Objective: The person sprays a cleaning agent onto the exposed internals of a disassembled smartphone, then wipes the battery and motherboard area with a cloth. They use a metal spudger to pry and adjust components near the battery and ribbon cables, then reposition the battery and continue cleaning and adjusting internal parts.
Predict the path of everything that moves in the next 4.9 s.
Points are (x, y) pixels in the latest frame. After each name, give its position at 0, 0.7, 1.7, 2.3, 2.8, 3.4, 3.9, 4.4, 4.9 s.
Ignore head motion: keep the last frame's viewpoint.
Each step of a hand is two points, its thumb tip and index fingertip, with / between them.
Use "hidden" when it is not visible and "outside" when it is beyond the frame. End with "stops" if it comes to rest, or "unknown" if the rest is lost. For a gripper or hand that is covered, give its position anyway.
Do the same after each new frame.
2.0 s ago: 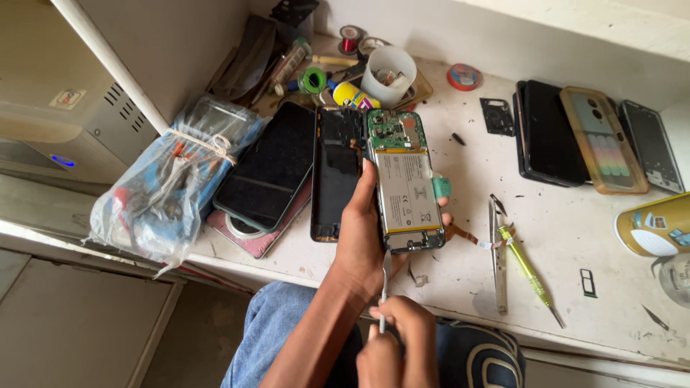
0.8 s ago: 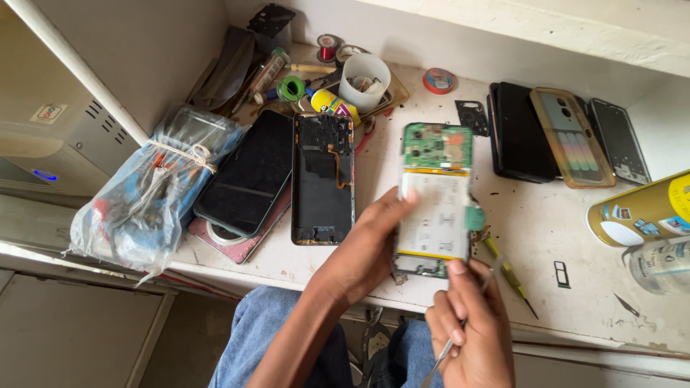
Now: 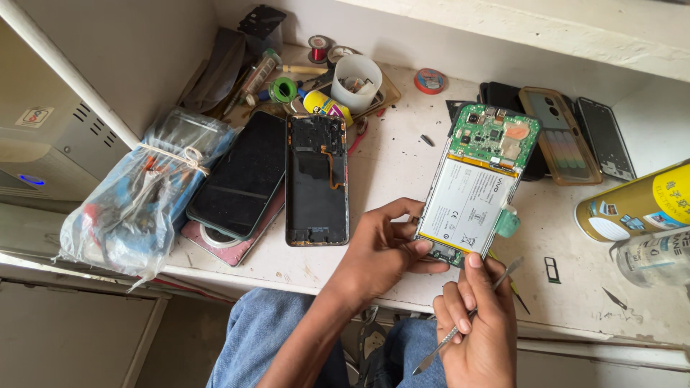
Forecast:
opened smartphone with green motherboard and silver battery: (477, 188) (477, 186) (453, 186) (428, 189) (418, 178) (399, 154) (393, 168) (394, 164) (402, 165)
metal spudger: (468, 316) (468, 317) (491, 291) (474, 284) (473, 278) (484, 276) (517, 277) (529, 283) (524, 289)
black phone housing with orange wiring: (317, 180) (317, 180) (317, 180) (317, 180) (317, 180) (317, 180) (324, 175) (332, 178) (330, 180)
left hand: (429, 246)/(438, 217) (432, 249)/(443, 216) (420, 240)/(429, 216) (416, 254)/(419, 205) (418, 245)/(413, 174) (419, 218)/(399, 149) (410, 230)/(393, 171) (413, 231)/(397, 167) (417, 235)/(399, 162)
right hand: (480, 260)/(473, 266) (481, 260)/(474, 268) (502, 282)/(499, 275) (495, 273)/(482, 265) (503, 269)/(486, 260) (512, 268)/(499, 257) (554, 282)/(526, 266) (575, 289)/(537, 276) (554, 293)/(525, 279)

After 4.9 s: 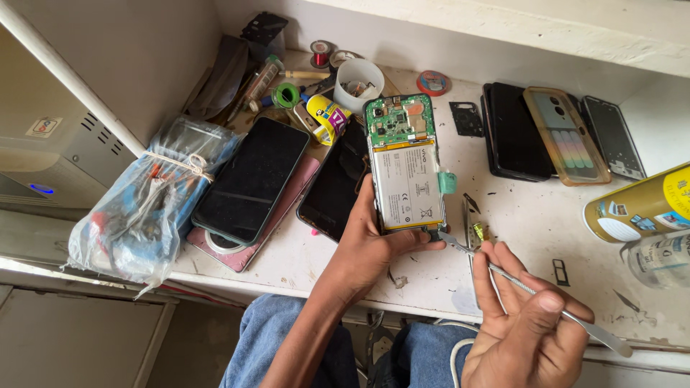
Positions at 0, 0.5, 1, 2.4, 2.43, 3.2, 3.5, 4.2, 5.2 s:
opened smartphone with green motherboard and silver battery: (405, 168) (407, 168) (394, 166) (382, 166) (381, 166) (412, 175) (421, 177) (426, 175) (432, 179)
metal spudger: (532, 292) (530, 290) (509, 292) (488, 269) (488, 269) (471, 278) (466, 269) stops
left hand: (422, 238)/(402, 165) (420, 239)/(402, 168) (416, 232)/(397, 173) (408, 225)/(386, 173) (408, 225)/(386, 172) (428, 246)/(412, 175) (431, 250)/(417, 176) (438, 251)/(420, 169) (441, 250)/(424, 180)
right hand: (562, 297)/(532, 282) (560, 292)/(532, 278) (527, 291)/(514, 283) (515, 275)/(489, 265) (515, 275)/(489, 266) (454, 261)/(457, 241) (448, 248)/(448, 242) (452, 243)/(454, 243) (454, 247)/(455, 244)

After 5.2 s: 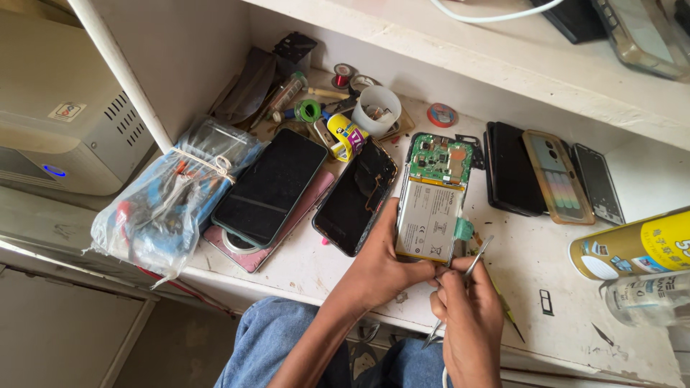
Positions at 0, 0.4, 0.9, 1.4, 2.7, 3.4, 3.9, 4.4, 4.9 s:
opened smartphone with green motherboard and silver battery: (432, 204) (437, 207) (428, 208) (432, 211) (452, 235) (431, 238) (431, 240) (430, 243) (429, 246)
left hand: (436, 272)/(426, 205) (435, 274)/(430, 214) (431, 268)/(421, 199) (435, 274)/(427, 203) (436, 297)/(449, 235) (440, 271)/(439, 245) (431, 269)/(435, 242) (433, 261)/(438, 246) (437, 261)/(438, 247)
right hand: (447, 271)/(448, 268) (450, 273)/(454, 270) (451, 269)/(449, 278) (452, 269)/(449, 275) (474, 261)/(464, 263) (449, 268)/(442, 259) (450, 267)/(445, 265) (438, 270)/(438, 262) (441, 274)/(433, 259)

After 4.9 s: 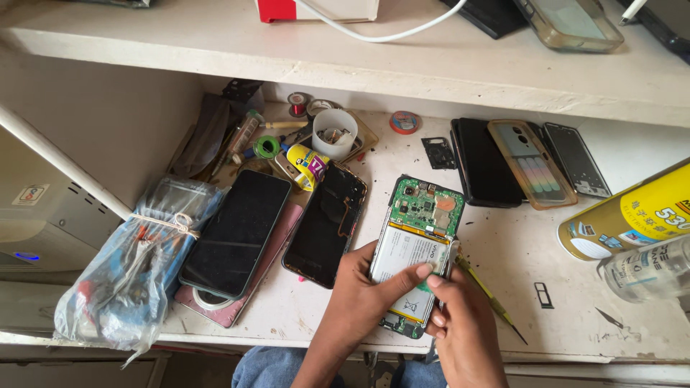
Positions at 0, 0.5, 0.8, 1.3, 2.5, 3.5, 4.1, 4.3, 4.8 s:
opened smartphone with green motherboard and silver battery: (416, 255) (414, 255) (413, 253) (418, 255) (409, 271) stops
metal spudger: (443, 295) (444, 283) stops
left hand: (424, 272)/(424, 256) (425, 274)/(421, 254) (421, 269)/(421, 254) (392, 241)/(412, 266) (391, 245)/(404, 246) (393, 242)/(405, 240) stops
right hand: (436, 281)/(426, 266) (430, 281)/(421, 266) (428, 282)/(420, 262) (427, 282)/(423, 262) (431, 292)/(424, 276) stops

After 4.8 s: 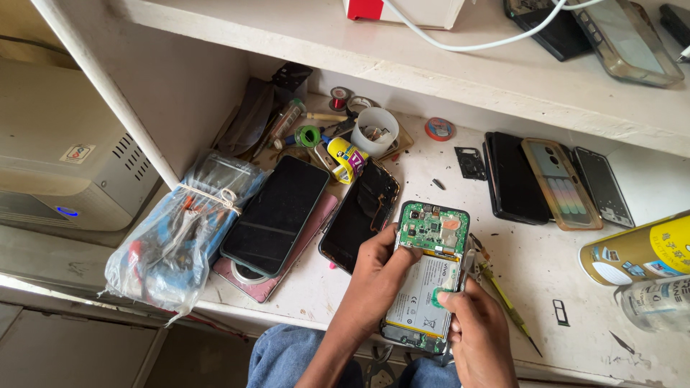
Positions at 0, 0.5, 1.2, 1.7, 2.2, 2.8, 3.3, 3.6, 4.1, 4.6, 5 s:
opened smartphone with green motherboard and silver battery: (426, 277) (423, 277) (417, 276) (406, 265) (408, 265) (400, 256) (412, 259) (425, 261) stops
metal spudger: (461, 291) (459, 290) (454, 296) (446, 301) (433, 304) hidden hidden hidden hidden hidden hidden
orange ribbon flex cable: hidden hidden (477, 272) (477, 272) (477, 272) (451, 264) (527, 263) (458, 321) (446, 268) (433, 265) (417, 288)
left hand: (416, 249)/(429, 244) (415, 247)/(428, 244) (421, 255)/(425, 242) (417, 255)/(415, 226) (419, 255)/(416, 232) (404, 250)/(402, 218) (419, 253)/(417, 229) (430, 259)/(427, 225) (426, 263)/(429, 232) (398, 256)/(400, 234) (408, 248)/(408, 227)
right hand: (444, 298)/(439, 287) (441, 298)/(439, 292) (434, 294)/(432, 278) (449, 287)/(430, 268) (443, 287)/(430, 267) (485, 265)/(487, 239) (544, 265)/(551, 247) (460, 264)/(453, 259) (436, 252)/(435, 241) (430, 251)/(439, 245) (424, 257)/(431, 235)

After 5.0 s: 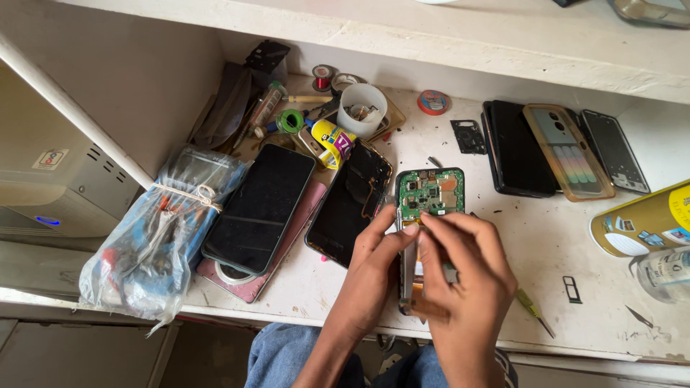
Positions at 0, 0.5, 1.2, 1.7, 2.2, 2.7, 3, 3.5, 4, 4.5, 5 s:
left hand: (406, 229)/(406, 206) (402, 229)/(399, 211) (403, 225)/(419, 209) (407, 227)/(420, 216) (401, 234)/(416, 211) (394, 242)/(401, 214) (403, 236)/(424, 217) (402, 238)/(406, 214) (405, 242)/(415, 218) (437, 259)/(437, 228) (433, 261)/(426, 231)
right hand: (423, 237)/(428, 213) (428, 244)/(436, 217) (424, 242)/(427, 213) (427, 244)/(426, 215) (428, 244)/(425, 211) (429, 256)/(418, 216) (425, 246)/(423, 212) (427, 243)/(430, 215) (429, 250)/(425, 220) (450, 264)/(431, 220) (450, 269)/(429, 222)

